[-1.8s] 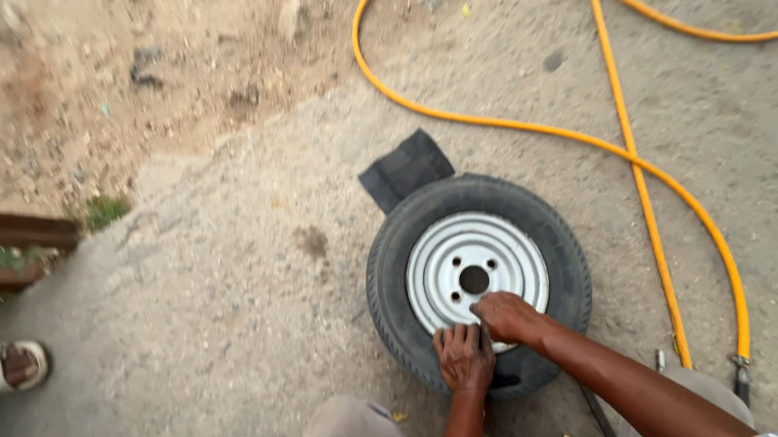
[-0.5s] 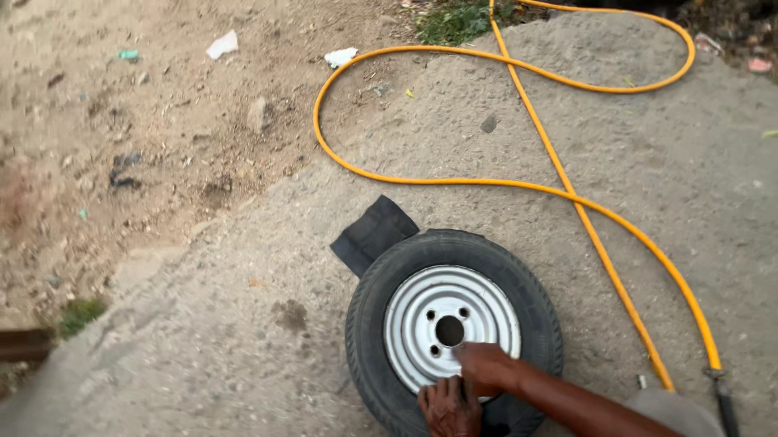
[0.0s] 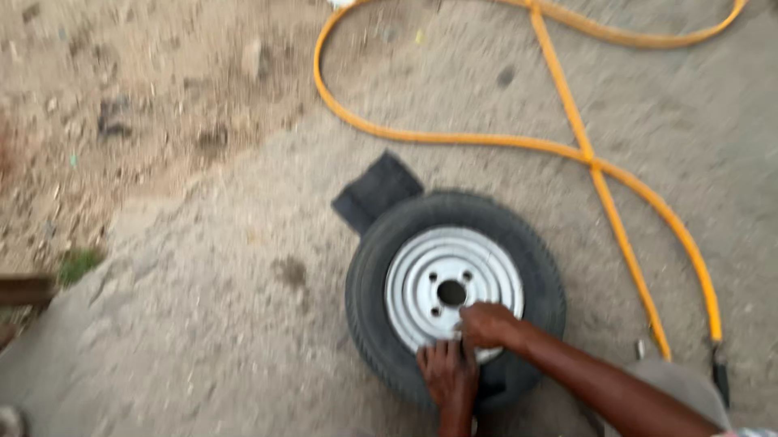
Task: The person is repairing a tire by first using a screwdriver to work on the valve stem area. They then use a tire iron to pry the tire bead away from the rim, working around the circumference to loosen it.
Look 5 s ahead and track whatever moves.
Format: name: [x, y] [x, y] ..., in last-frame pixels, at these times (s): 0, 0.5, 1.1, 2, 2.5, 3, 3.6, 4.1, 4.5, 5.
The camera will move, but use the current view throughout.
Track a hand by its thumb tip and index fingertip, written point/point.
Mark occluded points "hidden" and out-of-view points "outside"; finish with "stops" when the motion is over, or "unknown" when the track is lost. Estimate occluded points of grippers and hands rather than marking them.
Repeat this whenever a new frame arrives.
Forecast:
small orange-handled screwdriver: hidden [471, 332] [470, 336] [466, 335] hidden hidden [469, 345] [565, 326] [642, 311] [628, 357]
left hand: [463, 339]/[459, 348] [470, 343]/[465, 345] [470, 341]/[464, 345] [470, 346]/[462, 346] [470, 351]/[461, 349] [469, 352]/[459, 348] [470, 353]/[458, 350] [467, 354]/[456, 349] [459, 354]/[449, 354] [482, 344]/[471, 341]
right hand: [464, 336]/[467, 317] [469, 341]/[467, 317] [471, 338]/[464, 316] [476, 344]/[467, 327] [475, 345]/[475, 337] [475, 351]/[472, 338] [479, 342]/[474, 339] [469, 350]/[469, 342] [647, 309]/[657, 316] [657, 391]/[669, 384]

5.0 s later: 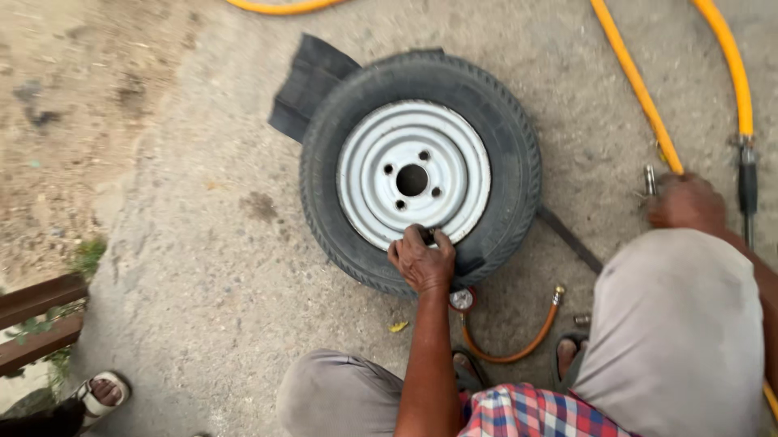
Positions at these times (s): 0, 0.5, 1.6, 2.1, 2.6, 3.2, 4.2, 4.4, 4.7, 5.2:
tire on silver rim: [415, 178] [415, 178] [415, 178] [407, 184] [392, 214] [394, 243] [404, 210] [396, 208] [389, 213] [385, 207]
small orange-handled screwdriver: [604, 182] [594, 225] stops
red pressure gauge with orange hose: [486, 353] [486, 353] outside hidden hidden hidden hidden hidden hidden hidden
left hand: [437, 233]/[425, 234] [375, 230]/[361, 228] [464, 227]/[435, 200] [522, 241]/[473, 186] [488, 295]/[453, 241] [282, 299]/[310, 293] [316, 248]/[297, 263] [328, 252]/[303, 270] [348, 253]/[307, 258] [344, 240]/[301, 247]
right hand: [650, 199]/[665, 186] [499, 247]/[503, 233] outside unknown

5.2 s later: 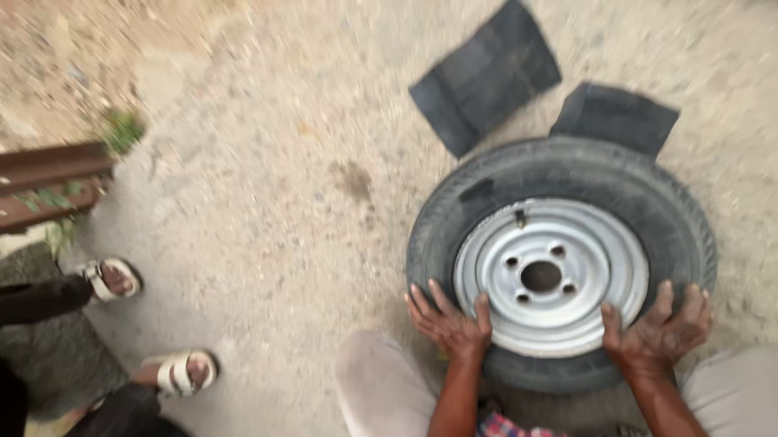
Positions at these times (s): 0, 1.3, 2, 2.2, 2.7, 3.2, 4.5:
tire on silver rim: [546, 272] [531, 249] [534, 285] [548, 285] [554, 334] [402, 336] [540, 284]
left hand: [483, 293]/[431, 281] [459, 195]/[429, 184] [418, 251]/[379, 252] [504, 323]/[455, 299] [524, 435]/[497, 374] outside/[307, 397] [480, 331]/[428, 314]
right hand: [606, 297]/[664, 274] [608, 173]/[629, 166] [714, 343]/[718, 343] [701, 369]/[665, 342] [727, 436]/[718, 391] outside/[449, 400] [562, 352]/[593, 313]

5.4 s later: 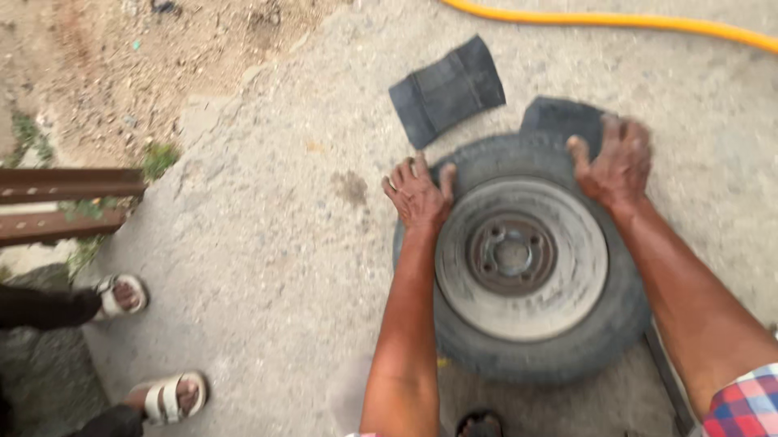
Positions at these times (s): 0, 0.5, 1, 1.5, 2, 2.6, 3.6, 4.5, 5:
tire on silver rim: [515, 255] [509, 238] [514, 252] [505, 238] [515, 250] [350, 266] [441, 292] [506, 215] [488, 217]
left hand: [454, 169]/[419, 157] [477, 185]/[443, 165] [468, 177]/[434, 161] [547, 336]/[518, 293] [541, 346]/[504, 291] [223, 362]/[265, 313] [332, 384]/[349, 362] [438, 288]/[419, 302] [438, 287]/[447, 288]
right hand: [575, 148]/[608, 124] [552, 179]/[573, 148] [549, 156]/[575, 138] [637, 315]/[610, 305] [672, 328]/[635, 294] [365, 361]/[351, 271] [509, 281]/[559, 238] [595, 250]/[651, 222] outside

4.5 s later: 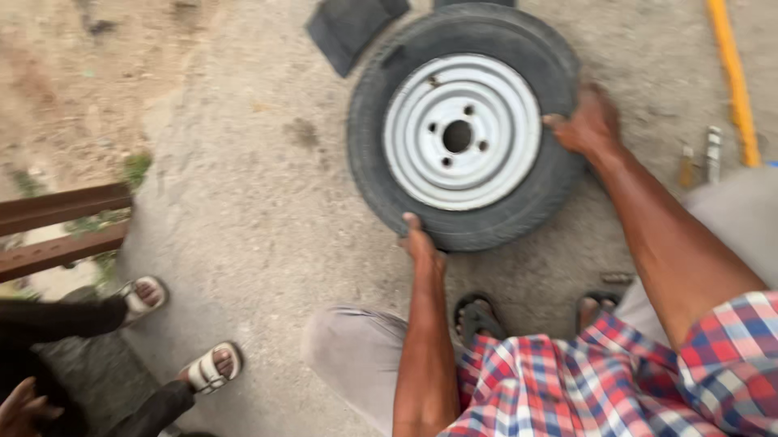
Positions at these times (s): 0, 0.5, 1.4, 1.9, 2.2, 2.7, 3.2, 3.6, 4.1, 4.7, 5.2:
tire on silver rim: [459, 132] [441, 141] [466, 133] stops
dark flat tire iron: hidden hidden outside [528, 133] [448, 229] [293, 227] [364, 258] [415, 355] outside outside [4, 263]
shiny steel tire iron: hidden outside outside outside outside [732, 217] [611, 172] [659, 345] hidden hidden hidden
left hand: [408, 215]/[402, 239] [405, 212]/[421, 216] [506, 149]/[484, 146] [553, 173]/[547, 163] [462, 262]/[462, 255] [344, 284]/[337, 273] [381, 310]/[370, 298] outside/[420, 405] outside unknown
right hand: [539, 126]/[583, 80] outside outside outside outside [698, 170]/[698, 149] [617, 209]/[615, 199] [664, 364]/[655, 371] unknown

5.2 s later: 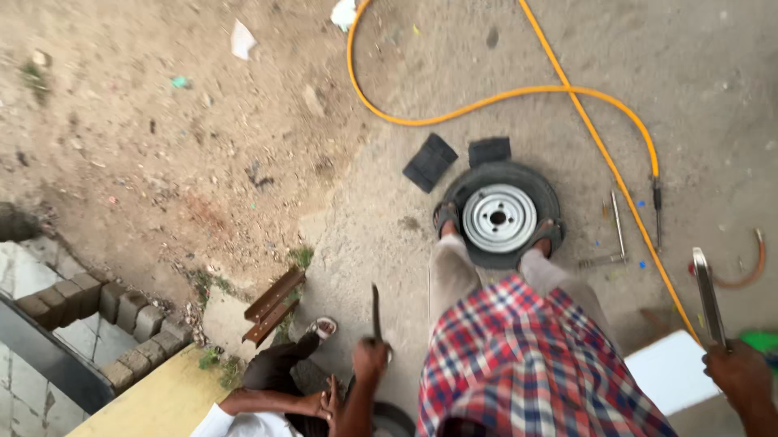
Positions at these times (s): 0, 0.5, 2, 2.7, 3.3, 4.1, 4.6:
dark flat tire iron: [376, 318] [396, 232] [480, 170] [477, 167] [469, 176] stops
shiny steel tire iron: [710, 303] [644, 299] [530, 156] [531, 159] [524, 161] [520, 159] [512, 152]
left hand: [386, 342]/[379, 341] [410, 273]/[408, 268] [479, 181]/[479, 187] [473, 169]/[472, 170] [468, 170]/[465, 172] [474, 173]/[474, 183] [472, 172]/[471, 180]
right hand: [703, 330]/[703, 353] [655, 345]/[660, 333] [537, 181]/[539, 177] [539, 178]/[540, 177] [534, 175]/[537, 175] [527, 178]/[530, 178] [521, 171]/[523, 171]

